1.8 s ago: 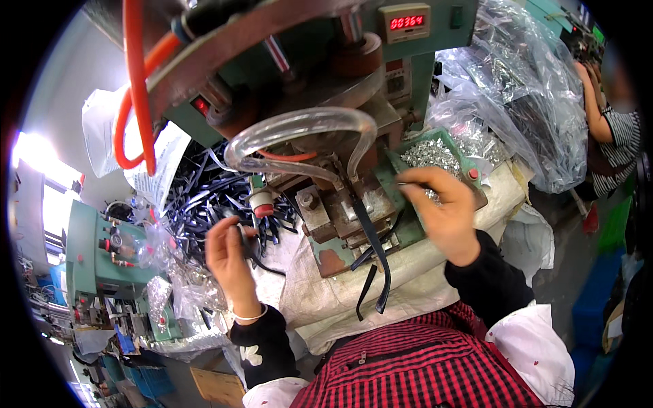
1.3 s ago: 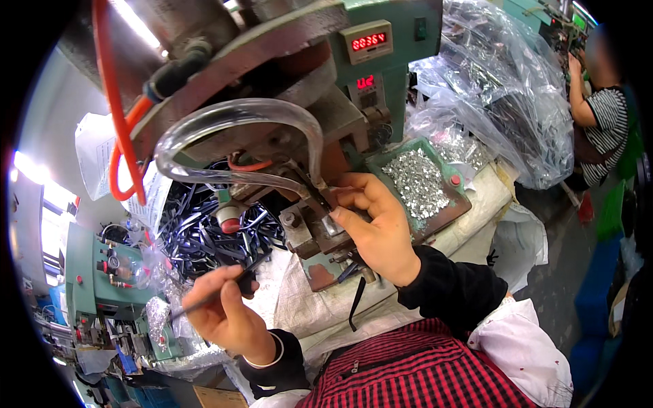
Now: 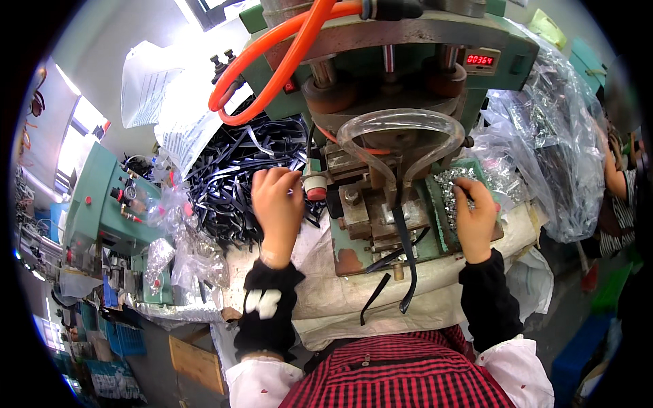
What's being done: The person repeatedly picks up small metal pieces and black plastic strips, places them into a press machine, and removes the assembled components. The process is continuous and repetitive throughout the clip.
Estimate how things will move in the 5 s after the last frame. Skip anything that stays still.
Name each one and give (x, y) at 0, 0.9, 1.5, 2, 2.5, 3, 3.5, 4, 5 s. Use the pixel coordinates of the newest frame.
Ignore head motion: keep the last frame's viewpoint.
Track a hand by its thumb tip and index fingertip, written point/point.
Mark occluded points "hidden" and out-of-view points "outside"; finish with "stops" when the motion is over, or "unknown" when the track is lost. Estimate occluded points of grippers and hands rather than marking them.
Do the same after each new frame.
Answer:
black plastic strip: hidden (284, 233) (409, 254) (411, 251) (411, 251) (411, 251) hidden hidden hidden
black plastic strip: hidden hidden hidden hidden (275, 220) (287, 233) (393, 263) (397, 255) (403, 256)
left hand: (296, 181)/(295, 174) (275, 223)/(292, 231) (413, 251)/(413, 253) (267, 245)/(266, 240) (283, 224)/(280, 215) (296, 227)/(297, 234) (412, 269)/(413, 261) (407, 255)/(415, 256) (270, 214)/(266, 211)
right hand: (458, 190)/(458, 183) (402, 204)/(412, 174) (462, 207)/(465, 202) (490, 201)/(489, 193) (482, 218)/(482, 210) (403, 202)/(411, 176) (459, 209)/(461, 195) (445, 208)/(447, 200) (459, 215)/(458, 205)

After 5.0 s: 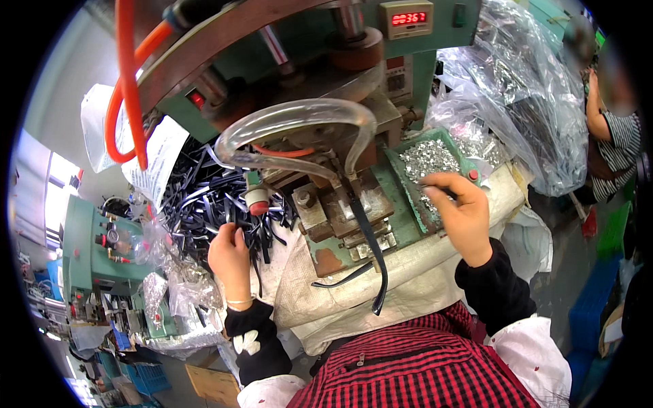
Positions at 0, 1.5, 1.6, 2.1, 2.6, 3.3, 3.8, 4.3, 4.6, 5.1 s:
black plastic strip: hidden (376, 256) (363, 261) (366, 251) (366, 251) hidden hidden hidden hidden hidden
black plastic strip: hidden hidden hidden hidden (241, 245) (349, 256) (372, 248) stops
left hand: (240, 230)/(235, 229) (379, 262)/(381, 256) (354, 276)/(355, 269) (255, 279)/(246, 268) (241, 244)/(241, 237) (363, 263)/(355, 262) (384, 257)/(382, 256) (233, 252)/(232, 248) (265, 244)/(259, 247) (244, 231)/(252, 232)
right hand: (428, 191)/(424, 181) (414, 190)/(411, 177) (411, 178)/(409, 164) (408, 159)/(409, 154) (406, 191)/(400, 179) (405, 191)/(402, 170) (413, 171)/(416, 165) (430, 163)/(429, 156) (446, 177)/(444, 171) (360, 192)/(362, 172)

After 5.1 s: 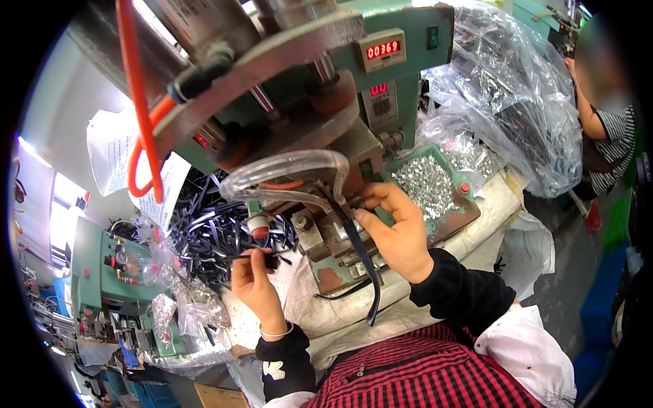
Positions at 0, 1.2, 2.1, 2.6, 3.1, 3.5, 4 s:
black plastic strip: (255, 255) (357, 260) (357, 260) hidden hidden hidden hidden
black plastic strip: hidden hidden hidden (225, 251) (370, 262) (372, 257) (388, 254)
left hand: (253, 250)/(260, 251) (305, 272)/(304, 266) (249, 258)/(248, 248) (215, 249)/(216, 245) (384, 276)/(384, 268) (386, 271)/(386, 265) (266, 245)/(266, 233)
right hand: (359, 212)/(360, 193) (415, 196)/(420, 191) (408, 220)/(405, 211) (348, 218)/(353, 190) (443, 213)/(449, 200) (427, 192)/(427, 187) (425, 192)/(425, 187)

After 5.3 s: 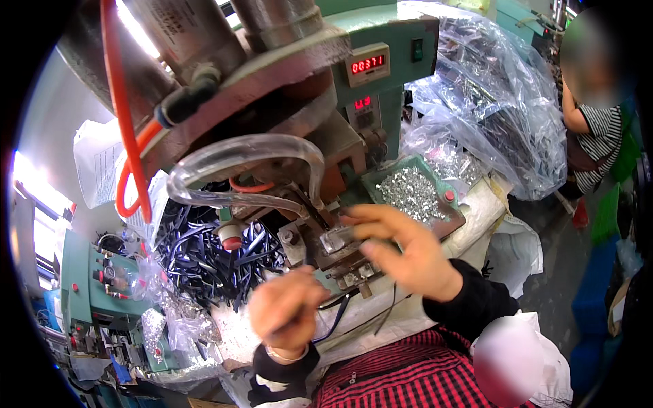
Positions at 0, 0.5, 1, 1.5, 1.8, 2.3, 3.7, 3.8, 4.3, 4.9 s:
black plastic strip: (291, 316) (354, 276) (364, 272) (364, 272) (364, 272) hidden hidden hidden hidden hidden
black plastic strip: hidden hidden hidden (240, 261) (282, 296) (209, 268) (353, 274) (353, 274) (353, 274) hidden
black plastic strip: hidden hidden hidden hidden hidden hidden hidden hidden (209, 251) (346, 297)
left hand: (315, 284)/(309, 283) (367, 274)/(364, 272) (245, 288)/(240, 284) (250, 260)/(247, 261) (293, 301)/(291, 301) (233, 249)/(233, 242) (240, 246)/(234, 244) (230, 242)/(224, 235) (221, 248)/(209, 236) (342, 286)/(363, 287)
right hand: (370, 240)/(362, 208) (415, 201)/(417, 195) (414, 195)/(413, 190) (441, 210)/(439, 203) (370, 216)/(366, 208) (343, 243)/(343, 210) (399, 205)/(400, 198) (421, 209)/(422, 203) (350, 223)/(353, 200) (402, 221)/(398, 202)

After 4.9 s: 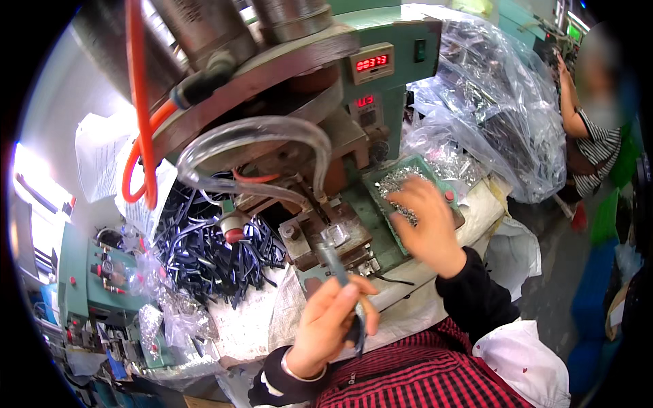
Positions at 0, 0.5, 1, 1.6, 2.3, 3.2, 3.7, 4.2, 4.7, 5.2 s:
black plastic strip: (347, 291) (358, 267) (338, 272) (338, 272) hidden hidden hidden hidden hidden hidden
black plastic strip: hidden hidden hidden hidden (199, 248) (360, 270) (362, 270) (362, 270) hidden hidden
black plastic strip: hidden hidden hidden hidden hidden hidden hidden (229, 275) (217, 274) (359, 277)
left hand: (343, 279)/(363, 282) (355, 255)/(372, 263) (232, 279)/(234, 272) (254, 256)/(256, 251) (211, 232)/(219, 226) (374, 264)/(369, 263) (220, 255)/(217, 256) (226, 258)/(229, 250) (230, 244)/(231, 240) (363, 278)/(367, 273)
right hand: (402, 219)/(398, 200) (415, 197)/(422, 193) (403, 199)/(406, 195) (405, 232)/(401, 223) (328, 234)/(328, 199) (407, 202)/(413, 193) (409, 194)/(412, 193) (419, 221)/(418, 211) (342, 221)/(340, 188) (417, 207)/(419, 196)

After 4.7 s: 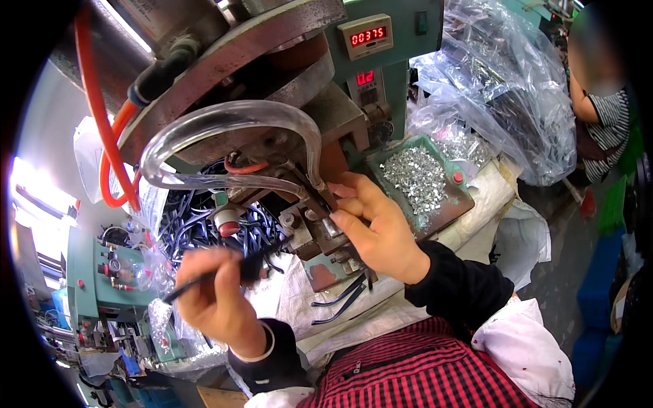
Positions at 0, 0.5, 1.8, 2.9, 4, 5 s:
black plastic strip: (216, 273) (362, 266) (369, 259) hidden hidden hidden
left hand: (222, 245)/(223, 240) (365, 270)/(368, 266) (245, 253)/(239, 253) (369, 263)/(367, 262) (246, 247)/(239, 250) (223, 229)/(229, 219)
right hand: (339, 211)/(335, 176) (420, 190)/(422, 179) (439, 184)/(437, 177) (422, 191)/(421, 181) (422, 174)/(414, 168) (333, 224)/(337, 176)

